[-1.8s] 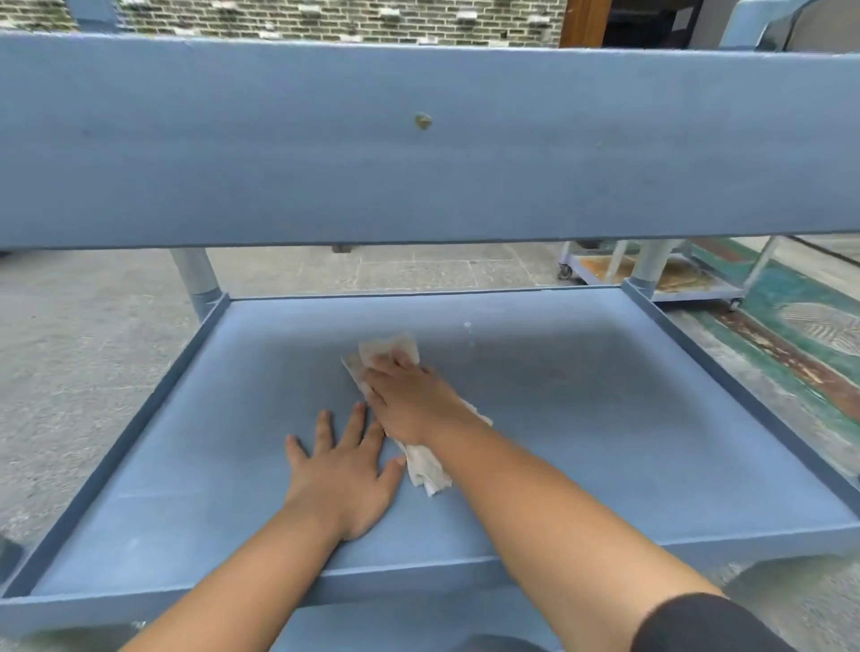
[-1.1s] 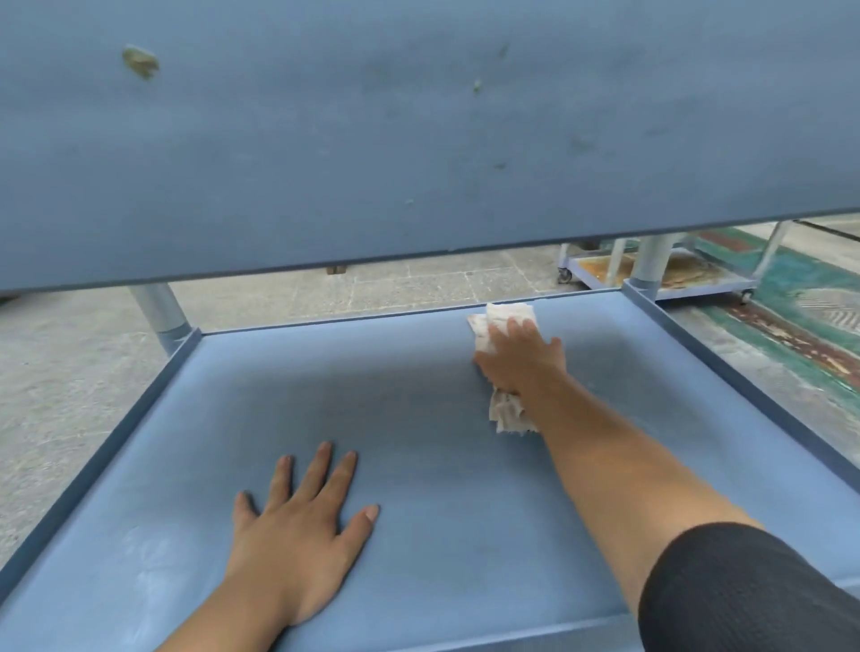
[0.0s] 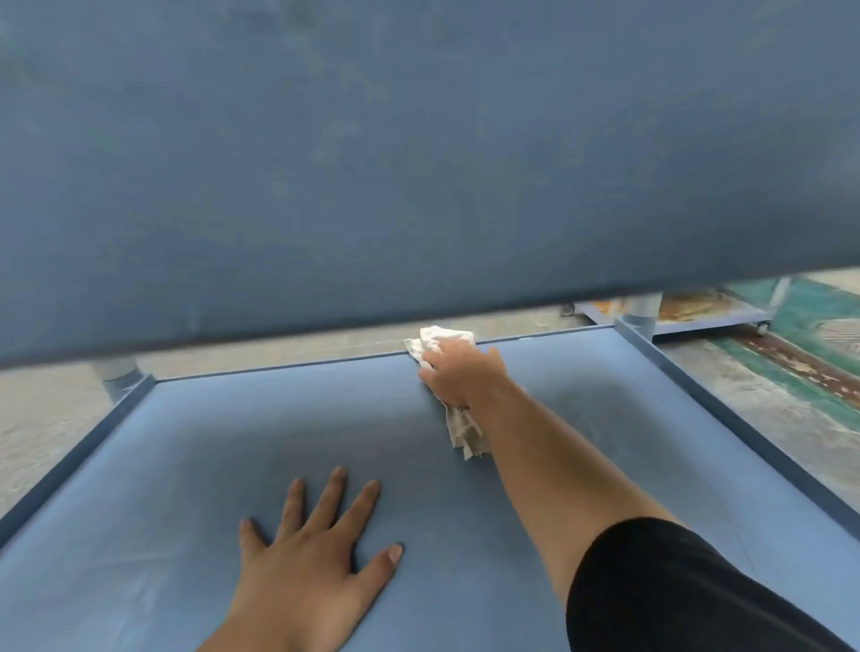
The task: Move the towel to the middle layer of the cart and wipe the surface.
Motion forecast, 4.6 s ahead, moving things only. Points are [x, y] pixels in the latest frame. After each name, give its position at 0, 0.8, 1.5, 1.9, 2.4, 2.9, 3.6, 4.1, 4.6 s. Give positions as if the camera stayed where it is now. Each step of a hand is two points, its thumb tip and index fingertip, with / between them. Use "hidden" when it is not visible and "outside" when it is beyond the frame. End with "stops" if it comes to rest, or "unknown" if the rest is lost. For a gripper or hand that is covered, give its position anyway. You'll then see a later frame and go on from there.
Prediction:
white towel: [454, 382] [525, 372] [681, 417] [538, 473] [773, 519] [537, 556] [757, 568] [837, 560] [755, 574]
left hand: [398, 547]/[375, 467] [406, 553]/[386, 480] [409, 555]/[387, 481] [411, 558]/[389, 485] [412, 556]/[388, 483] [406, 551]/[387, 482] [393, 537]/[389, 482] stops
right hand: [428, 368]/[424, 357] [481, 381]/[475, 356] [643, 409]/[639, 379] [492, 468]/[480, 421] [721, 490]/[688, 443] [481, 539]/[480, 476] [731, 558]/[701, 495] [801, 545]/[785, 496] [708, 547]/[698, 463]

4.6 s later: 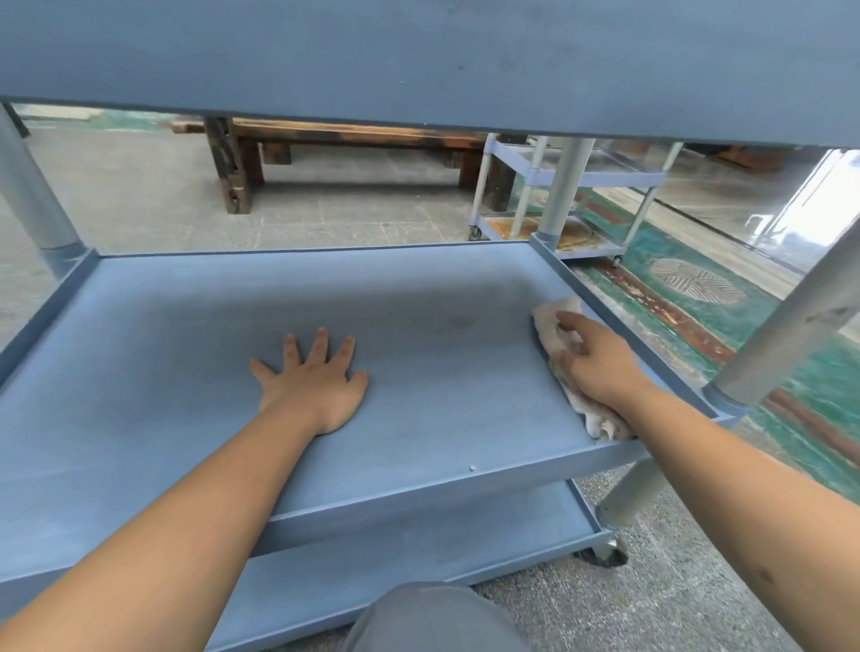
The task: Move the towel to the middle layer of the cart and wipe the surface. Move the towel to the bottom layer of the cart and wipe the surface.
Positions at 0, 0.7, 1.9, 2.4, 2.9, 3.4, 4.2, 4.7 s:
white towel: [578, 370] [384, 393] [333, 386] [307, 540] [513, 619] [560, 505] [512, 495] [353, 516]
left hand: [361, 369]/[350, 333] [374, 352]/[320, 296] [314, 382]/[308, 331] [256, 487]/[275, 430] [247, 496]/[275, 441] [372, 637]/[368, 567] [357, 589]/[353, 537] [363, 582]/[345, 538]
right hand: [557, 357]/[558, 314] [359, 344]/[359, 282] [329, 362]/[320, 338] [327, 522]/[305, 481] [505, 602]/[509, 572] [557, 491]/[581, 455] [484, 514]/[503, 471] [343, 545]/[341, 504]

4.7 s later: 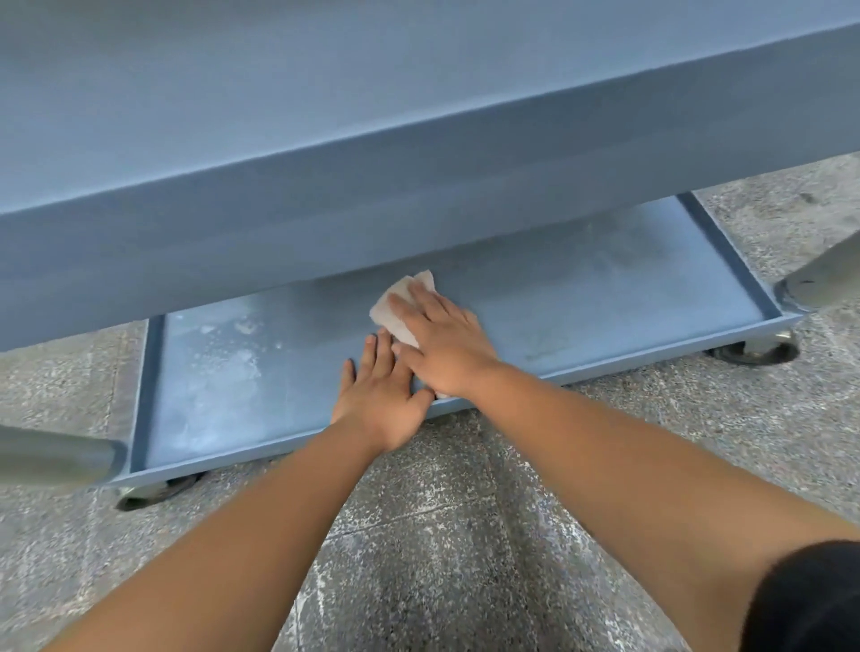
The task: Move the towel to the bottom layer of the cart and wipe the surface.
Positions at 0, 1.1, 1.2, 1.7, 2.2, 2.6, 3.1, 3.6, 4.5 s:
white towel: [408, 308] [510, 299] [444, 310] [310, 349] [228, 334] [188, 369] [206, 443] [229, 430] [507, 297]
left hand: [429, 380]/[402, 335] [328, 407]/[302, 352] [330, 407]/[304, 351] [223, 434]/[156, 401] [217, 444]/[159, 397] [222, 448]/[151, 400] [225, 449]/[123, 407] [240, 450]/[125, 410] [235, 427]/[195, 401]
right hand: [399, 341]/[390, 295] [488, 320]/[511, 262] [426, 329]/[442, 273] [293, 357]/[304, 308] [195, 336]/[206, 290] [174, 379]/[141, 347] [152, 444]/[130, 433] [226, 443]/[188, 441] [497, 290]/[496, 265]

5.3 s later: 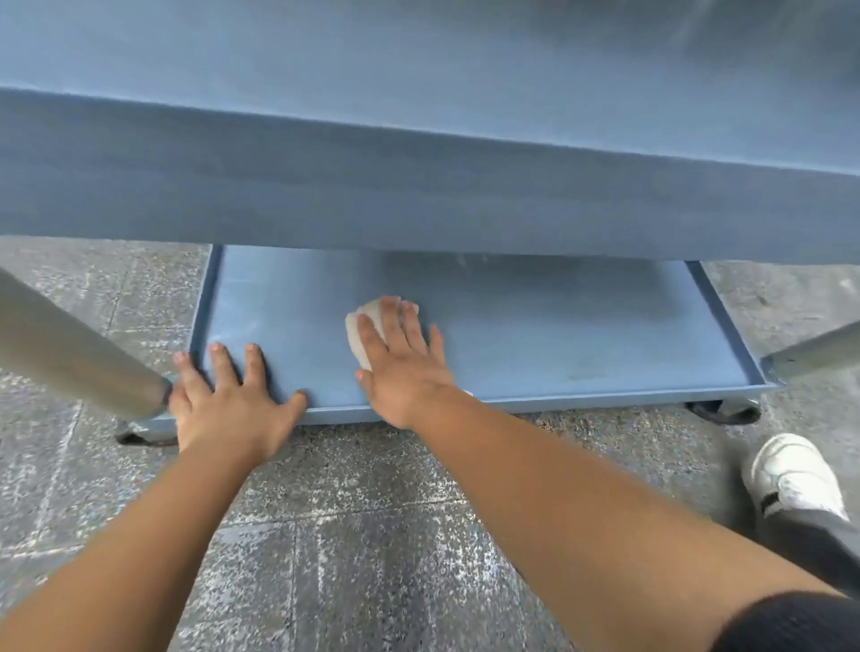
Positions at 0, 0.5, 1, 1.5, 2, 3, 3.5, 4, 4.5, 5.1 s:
white towel: [384, 339] [459, 302] [645, 303] [404, 254] [269, 248] [306, 246] [627, 279] [549, 239] [285, 226] [666, 251]
left hand: [306, 387]/[248, 343] [368, 352]/[332, 305] [377, 356]/[337, 306] [381, 363]/[342, 301] [376, 362]/[341, 300] [382, 365]/[379, 319] [383, 367]/[386, 322] [424, 349]/[404, 295] [412, 348]/[399, 302] [397, 361]/[386, 311]
right hand: [362, 369]/[363, 314] [437, 295]/[428, 264] [632, 286]/[657, 275] [371, 254]/[379, 212] [264, 270]/[261, 236] [286, 245]/[275, 218] [612, 255]/[621, 233] [519, 241]/[529, 221] [297, 247]/[274, 229] [653, 259]/[654, 230]

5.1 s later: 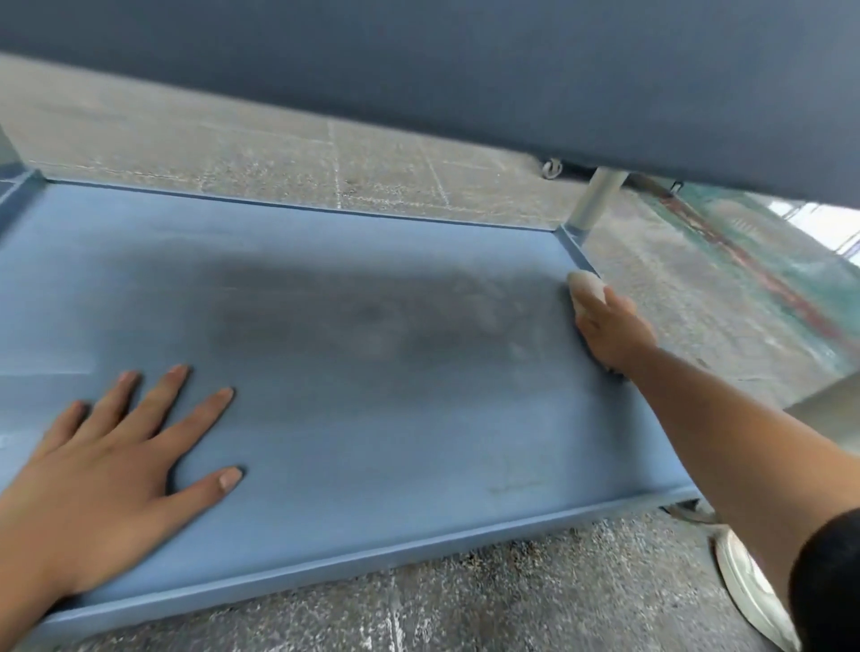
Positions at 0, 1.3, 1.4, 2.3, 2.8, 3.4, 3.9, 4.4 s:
white towel: [593, 307] outside outside [11, 578] [673, 420] [504, 471] hidden hidden
left hand: [224, 483]/[218, 403] outside outside unknown
right hand: [581, 317]/[576, 284] outside outside outside [680, 426]/[674, 409] [523, 511]/[497, 435] unknown

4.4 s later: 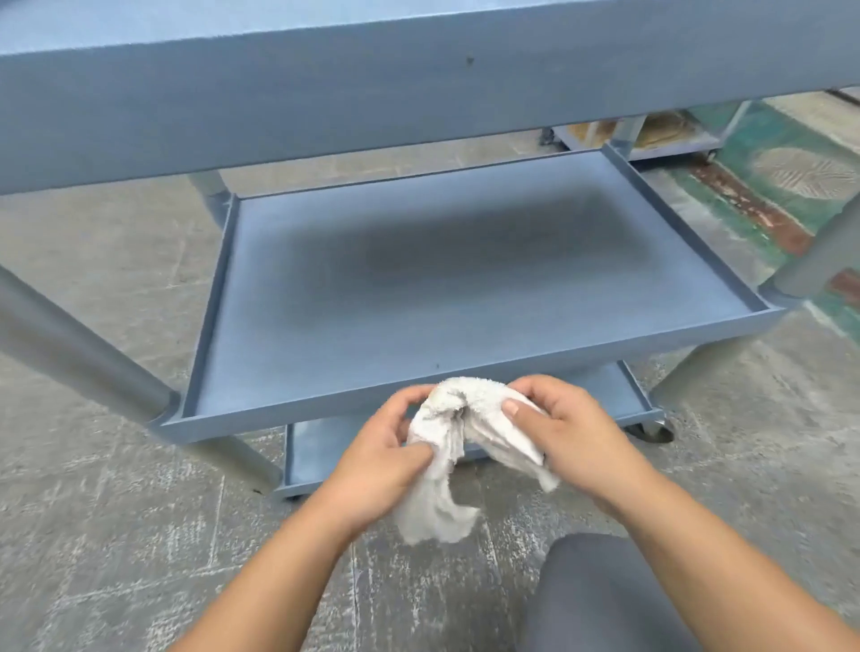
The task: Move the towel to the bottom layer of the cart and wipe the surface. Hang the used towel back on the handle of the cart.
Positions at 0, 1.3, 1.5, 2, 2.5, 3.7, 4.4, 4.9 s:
white towel: [464, 437] hidden hidden hidden hidden outside outside outside

